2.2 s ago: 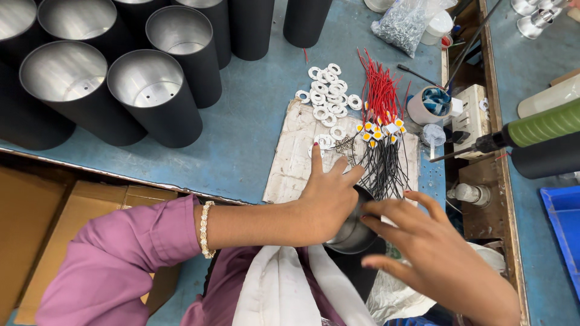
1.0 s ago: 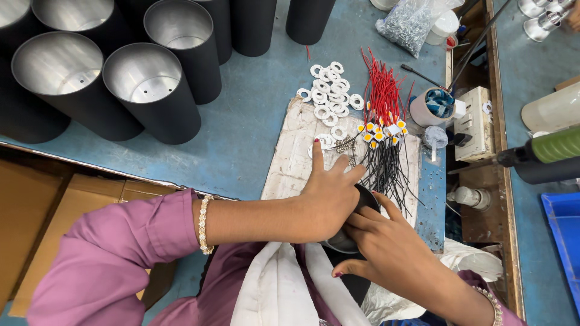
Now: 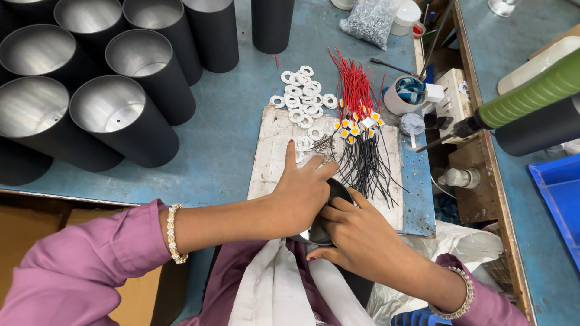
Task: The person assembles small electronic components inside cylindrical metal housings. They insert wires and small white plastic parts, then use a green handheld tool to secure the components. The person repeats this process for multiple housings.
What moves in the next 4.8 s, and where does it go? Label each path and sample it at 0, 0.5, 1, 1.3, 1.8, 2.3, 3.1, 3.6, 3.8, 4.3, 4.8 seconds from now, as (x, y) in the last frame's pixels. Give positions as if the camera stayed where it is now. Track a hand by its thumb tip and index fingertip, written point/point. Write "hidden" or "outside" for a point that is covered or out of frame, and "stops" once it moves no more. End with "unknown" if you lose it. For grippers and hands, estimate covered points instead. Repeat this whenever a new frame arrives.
black cylindrical metal housing: (324, 214) (327, 212) (328, 214) (328, 215) (326, 220) (317, 217) (329, 217) (328, 222) (325, 223) (328, 223) (329, 229)
white plastic ring: hidden hidden hidden hidden hidden hidden hidden (340, 212) (319, 219) (319, 218) (311, 218)
left hand: (308, 210)/(312, 198) (310, 210)/(313, 196) (308, 213)/(313, 200) (310, 212)/(313, 200) (309, 216)/(314, 208) (294, 254)/(308, 176) (318, 254)/(313, 181) (317, 257)/(313, 185) (315, 257)/(312, 185) (317, 258)/(311, 186) (315, 236)/(322, 221)
right hand: (311, 262)/(329, 227) (321, 253)/(332, 225) (320, 255)/(329, 224) (322, 254)/(324, 220) (334, 260)/(325, 227) (328, 259)/(314, 217) (316, 135)/(324, 131) (343, 207)/(340, 191) (325, 224)/(325, 210) (366, 229)/(353, 201) (307, 256)/(322, 207)

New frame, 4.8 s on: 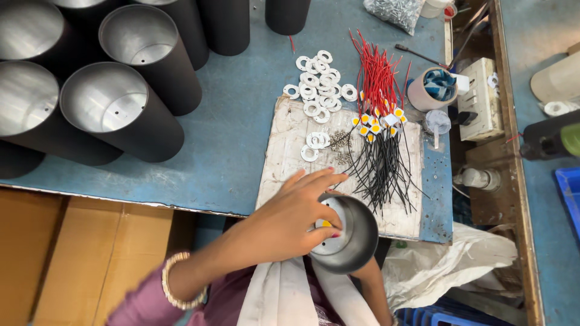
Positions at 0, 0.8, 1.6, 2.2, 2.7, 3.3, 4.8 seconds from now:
black cylindrical metal housing: (343, 234) (339, 231) (341, 227) (332, 217) (326, 214) (326, 213) (310, 204)
green electric screwdriver: (562, 142) (562, 142) (562, 142) (562, 142) (562, 142) (562, 142) outside
yellow LED chip with red and black wires: (326, 224) hidden hidden hidden hidden hidden (307, 204)
white plastic ring: (326, 225) hidden hidden hidden hidden hidden (307, 204)
left hand: (330, 245)/(338, 229) (318, 224)/(325, 208) (325, 218)/(331, 206) (315, 207)/(323, 203) (317, 207)/(321, 202) (316, 204)/(322, 200) (298, 198)/(316, 192)
right hand: (316, 256)/(334, 206) (312, 254)/(326, 201) (318, 247)/(329, 198) (350, 140)/(350, 133) (371, 154)/(375, 149) (422, 164)/(421, 165) (395, 165)/(404, 168)

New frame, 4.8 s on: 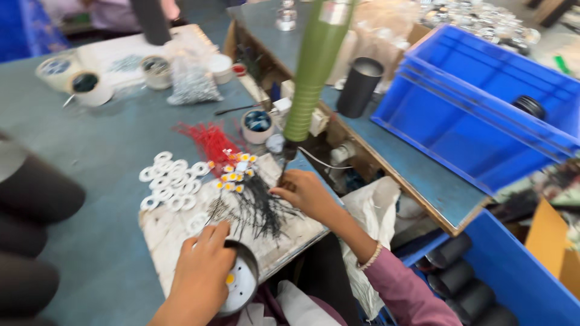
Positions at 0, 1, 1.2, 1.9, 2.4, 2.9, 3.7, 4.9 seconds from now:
black cylindrical metal housing: (232, 276) (233, 268) (237, 274) (262, 265) (263, 265) (261, 264) (239, 269) (208, 263)
green electric screwdriver: (317, 59) (341, 74) (372, 101) (299, 223) (283, 216) (275, 220) (344, 128) (261, 154)
yellow LED chip with red and black wires: (230, 279) (226, 275) (234, 277) hidden hidden hidden (236, 275) (215, 264)
white plastic ring: (230, 279) (226, 275) hidden hidden hidden hidden (236, 275) (215, 264)
left hand: (218, 281)/(230, 263) (213, 276)/(225, 259) (228, 273)/(235, 256) (248, 269)/(250, 258) (252, 270)/(253, 259) (251, 268)/(251, 257) (222, 276)/(230, 257) (148, 267)/(161, 248)
right hand: (271, 193)/(282, 189) (371, 64)/(310, 104) (414, 116)/(337, 155) (380, 221)/(318, 211) (389, 222)/(301, 215) (381, 218)/(288, 219) (392, 140)/(320, 163) (280, 178)/(231, 182)

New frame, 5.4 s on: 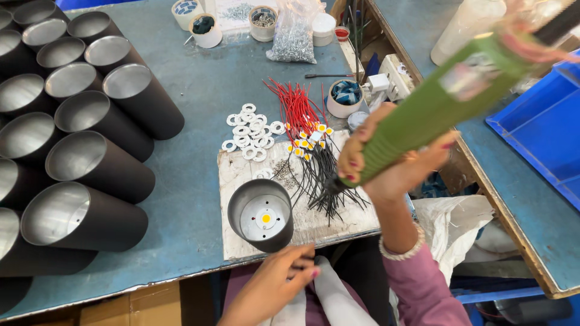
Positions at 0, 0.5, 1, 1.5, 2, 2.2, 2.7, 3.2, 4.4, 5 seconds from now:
black cylindrical metal housing: (261, 216) (261, 216) (261, 216) (269, 212) (271, 222) (279, 221) (289, 220) (290, 222) (289, 223) (272, 224)
green electric screwdriver: (435, 109) (498, 143) (497, 149) (492, 179) (457, 140) (443, 127) (443, 142) (434, 139) (402, 99) (385, 102)
yellow LED chip with red and black wires: (266, 218) (266, 218) (266, 218) (270, 217) (269, 229) (276, 226) hidden hidden hidden (275, 225)
white plastic ring: (266, 218) (266, 218) (266, 218) (270, 217) (270, 229) (277, 225) hidden hidden hidden (276, 226)
left hand: (315, 270)/(314, 245) (332, 247)/(334, 237) (336, 257)/(332, 238) (310, 232)/(234, 209) (271, 245)/(274, 217) (278, 227)/(275, 217) (278, 220)/(282, 214) (280, 221)/(285, 214) (284, 219)/(289, 211) (263, 211)/(265, 168)
right hand: (462, 142)/(371, 144) (567, 187)/(430, 176) outside/(432, 183) (556, 185)/(483, 168) (512, 174)/(379, 164) (473, 168)/(355, 164) (466, 188)/(367, 168) (470, 170)/(349, 165) (387, 158)/(307, 161) (355, 159)/(277, 166)

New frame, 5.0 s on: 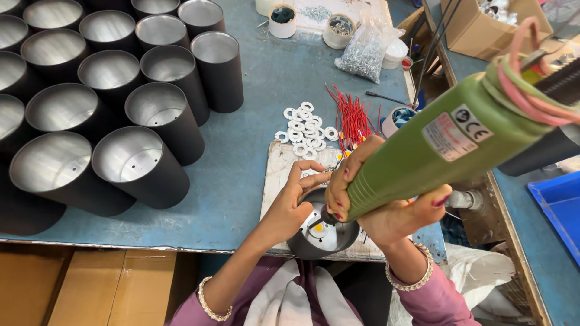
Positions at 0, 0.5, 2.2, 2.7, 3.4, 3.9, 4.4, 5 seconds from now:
black cylindrical metal housing: (323, 226) (322, 229) (300, 50) (297, 63) stops
black cylindrical metal housing: (218, 71) (218, 71) (218, 71) (258, 101) (318, 147) (293, 221) (331, 251) (311, 226)
green electric screwdriver: (444, 140) (428, 151) hidden (528, 131) stops
left hand: (305, 210)/(320, 169) (308, 213)/(316, 180) (308, 0)/(294, 24) unknown
right hand: (467, 192)/(355, 173) (444, 218)/(342, 188) (294, 254)/(301, 234) (289, 250)/(292, 229) (305, 266)/(303, 258) (285, 248)/(286, 234) (322, 284)/(348, 246) (303, 262)/(317, 218)

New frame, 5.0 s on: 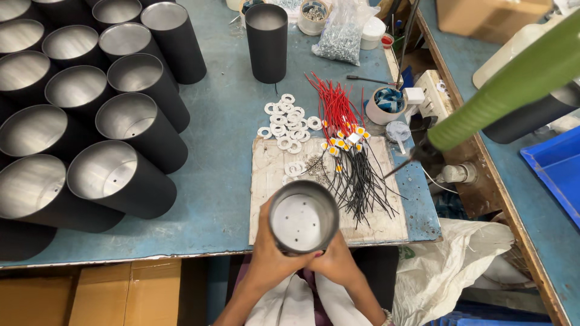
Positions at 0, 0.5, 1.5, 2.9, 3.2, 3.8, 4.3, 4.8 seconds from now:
black cylindrical metal housing: (304, 217) (246, 204) (321, 206) stops
yellow LED chip with red and black wires: hidden hidden hidden (386, 116) (369, 140) (370, 117) (393, 155) (356, 160)
left hand: (315, 254)/(275, 197) (274, 234)/(242, 201) (334, 238)/(294, 187) (299, 180)/(305, 172) (295, 183)/(301, 175) (315, 164)/(307, 117) (280, 156)/(279, 150) (322, 175)/(318, 175)
right hand: (299, 254)/(309, 209) (315, 194)/(316, 184) (359, 154)/(364, 156) (406, 125)/(406, 125) (369, 145)/(372, 145) (402, 148)/(411, 148) (477, 170)/(470, 167) (399, 192)/(400, 182)

